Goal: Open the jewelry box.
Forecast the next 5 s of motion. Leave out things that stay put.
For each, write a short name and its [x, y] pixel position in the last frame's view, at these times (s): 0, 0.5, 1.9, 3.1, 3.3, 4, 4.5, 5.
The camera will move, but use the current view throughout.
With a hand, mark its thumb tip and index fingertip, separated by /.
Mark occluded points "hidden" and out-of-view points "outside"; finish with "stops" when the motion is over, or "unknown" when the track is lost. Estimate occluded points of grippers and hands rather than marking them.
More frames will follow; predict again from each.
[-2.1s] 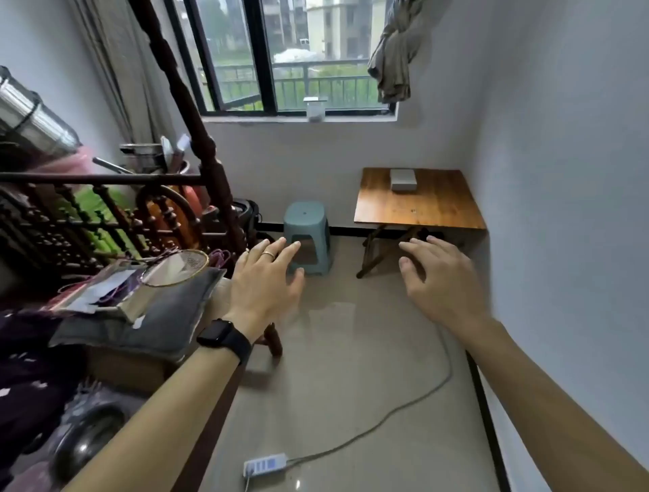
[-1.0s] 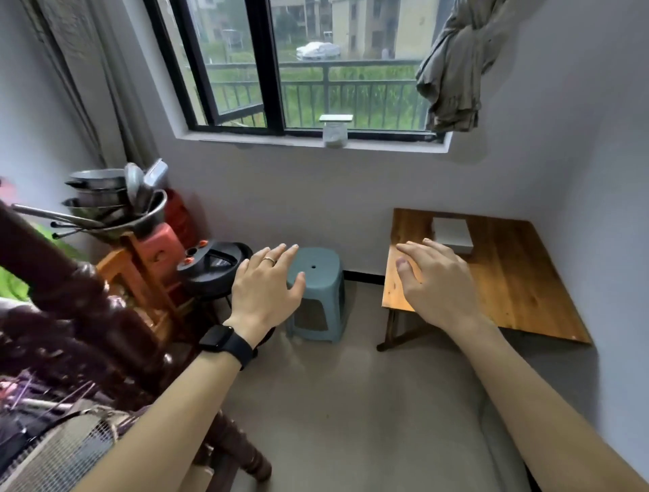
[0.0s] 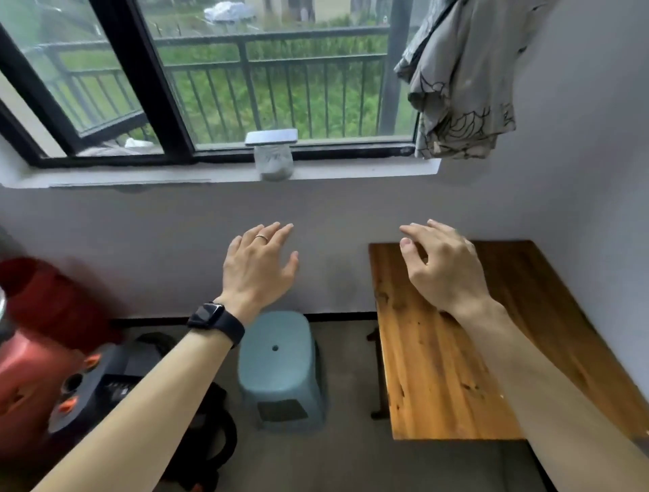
gray jewelry box: [452, 282] [452, 282] [454, 283] [436, 318] stops
left hand: [294, 253]/[286, 223] [394, 210]/[396, 192] [440, 269]/[449, 262] [408, 301]/[427, 297] stops
right hand: [408, 241]/[402, 230] [462, 212]/[460, 209] [430, 290]/[460, 291] [411, 323]/[435, 332] [412, 323]/[432, 333] [406, 318]/[431, 332] [411, 321]/[430, 331] [411, 314]/[430, 330]

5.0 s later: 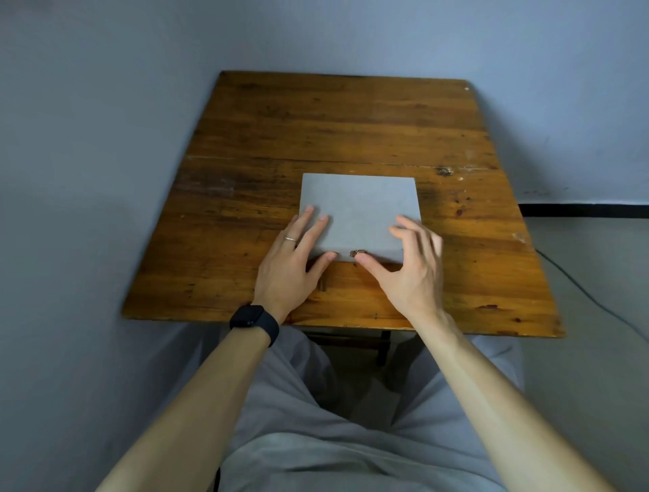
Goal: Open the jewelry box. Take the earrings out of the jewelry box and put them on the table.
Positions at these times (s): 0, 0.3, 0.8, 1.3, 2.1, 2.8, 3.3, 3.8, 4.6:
gray jewelry box: [359, 215] [360, 217] [357, 193] [361, 185] [358, 150] [355, 147] [356, 145] [357, 145] [356, 156]
left hand: [332, 254]/[323, 216] [332, 255]/[321, 215] [331, 220]/[321, 186] [333, 174]/[309, 149] [310, 96]/[309, 87] [310, 105]/[306, 96] [316, 100]/[309, 105] [324, 100]/[309, 104] [314, 80]/[309, 71]
right hand: [359, 254]/[392, 230] [367, 256]/[427, 216] [375, 226]/[415, 193] [384, 214]/[414, 192] [389, 200]/[412, 177] [390, 193]/[413, 171] [391, 193]/[413, 171] [394, 194]/[414, 173] [327, 78]/[334, 82]

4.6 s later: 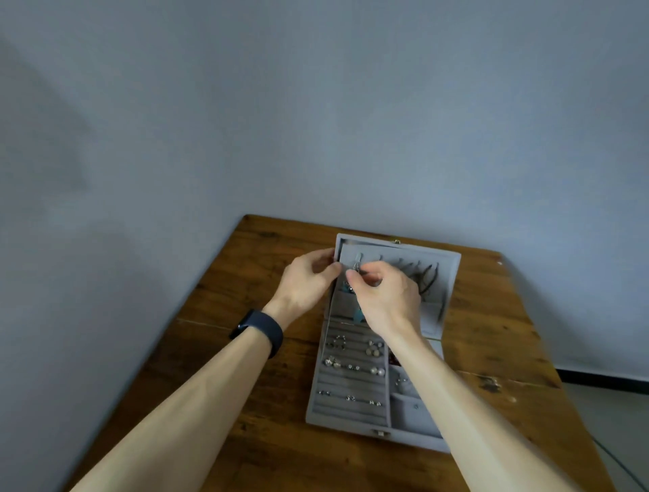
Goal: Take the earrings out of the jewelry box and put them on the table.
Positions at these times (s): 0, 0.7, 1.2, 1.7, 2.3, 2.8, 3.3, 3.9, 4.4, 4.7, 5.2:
blue feather earring: [353, 291] [346, 288] [364, 304] [411, 393] outside outside outside outside outside outside outside
blue feather earring: [358, 307] [354, 292] [376, 311] [417, 385] [414, 489] outside outside outside outside outside outside
left hand: [338, 262]/[334, 247] [339, 269]/[335, 252] [338, 271]/[333, 254] [343, 274]/[331, 249] [408, 435]/[412, 422] outside outside outside outside outside outside
right hand: [353, 267]/[360, 267] [358, 255]/[358, 260] [383, 282]/[383, 286] [431, 360]/[431, 363] [429, 469]/[431, 472] outside outside outside outside outside outside

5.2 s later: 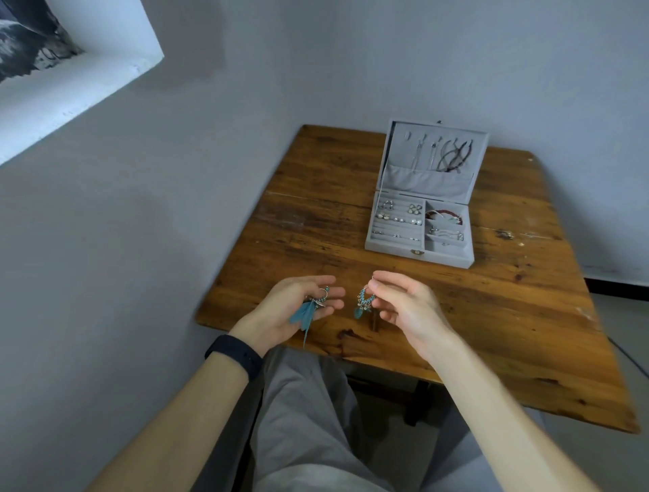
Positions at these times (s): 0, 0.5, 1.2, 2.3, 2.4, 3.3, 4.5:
blue feather earring: [307, 311] [287, 308] [279, 312] [297, 283] [297, 284] [290, 273] [300, 268]
blue feather earring: [362, 303] [343, 313] [306, 320] [313, 290] [313, 291] [309, 297] [310, 300]
left hand: [326, 292]/[337, 280] [302, 277]/[306, 268] [286, 280]/[291, 269] [297, 267]/[301, 258] [296, 272]/[304, 257] [284, 272]/[287, 267] [303, 270]/[295, 258]
right hand: [371, 282]/[371, 271] [349, 285]/[346, 281] [304, 290]/[308, 286] [320, 279]/[324, 266] [317, 280]/[323, 266] [306, 278]/[305, 261] [307, 279]/[303, 264]

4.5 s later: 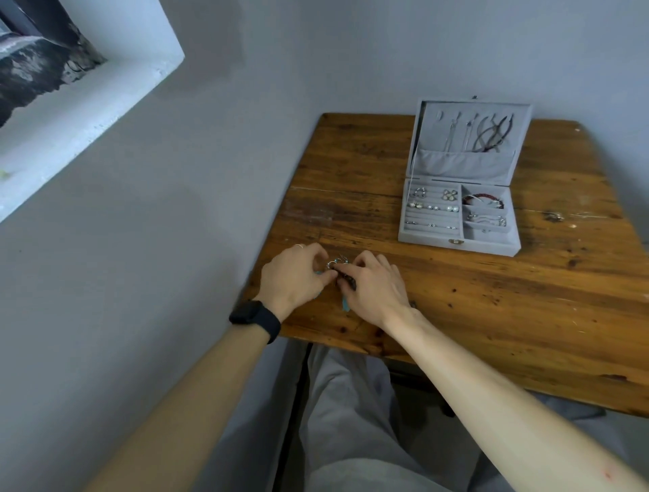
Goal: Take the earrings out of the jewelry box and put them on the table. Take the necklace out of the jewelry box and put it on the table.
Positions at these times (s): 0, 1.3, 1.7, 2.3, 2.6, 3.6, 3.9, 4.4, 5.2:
blue feather earring: [333, 265] [320, 272] [325, 288] [328, 287] [324, 283] hidden hidden hidden hidden
blue feather earring: [346, 298] [345, 297] [349, 297] [345, 287] [342, 288] [353, 284] stops
left hand: [336, 267]/[327, 255] [311, 264]/[310, 258] [330, 270]/[325, 264] [331, 272]/[333, 256] [329, 274]/[332, 254] [372, 246]/[374, 221] [425, 210]/[426, 185] [444, 137]/[433, 101] [435, 110]/[427, 87]
right hand: [341, 276]/[335, 260] [339, 275]/[334, 259] [342, 276]/[336, 260] [345, 288]/[345, 267] [342, 286]/[343, 273] [411, 255]/[408, 231] [489, 229]/[487, 207] [488, 173]/[490, 156] [452, 121]/[452, 130]

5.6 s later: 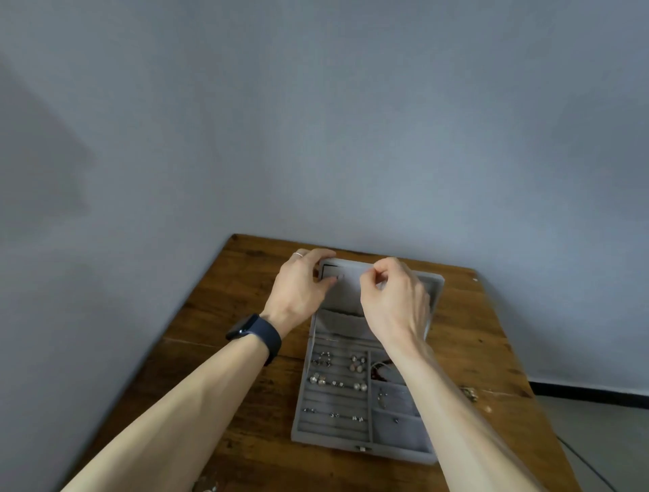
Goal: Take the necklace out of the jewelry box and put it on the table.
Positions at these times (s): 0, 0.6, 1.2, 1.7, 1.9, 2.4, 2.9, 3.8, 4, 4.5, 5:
thin silver pendant necklace: [373, 284] [414, 304] [444, 471] outside outside outside outside outside outside outside outside
left hand: [335, 273]/[333, 246] [352, 277]/[350, 242] [435, 420]/[448, 420] outside outside outside outside outside [585, 491]/[582, 488] [574, 485]/[574, 483] outside
right hand: [373, 269]/[373, 273] [421, 247]/[421, 255] [457, 421]/[452, 435] outside outside outside outside outside outside outside outside

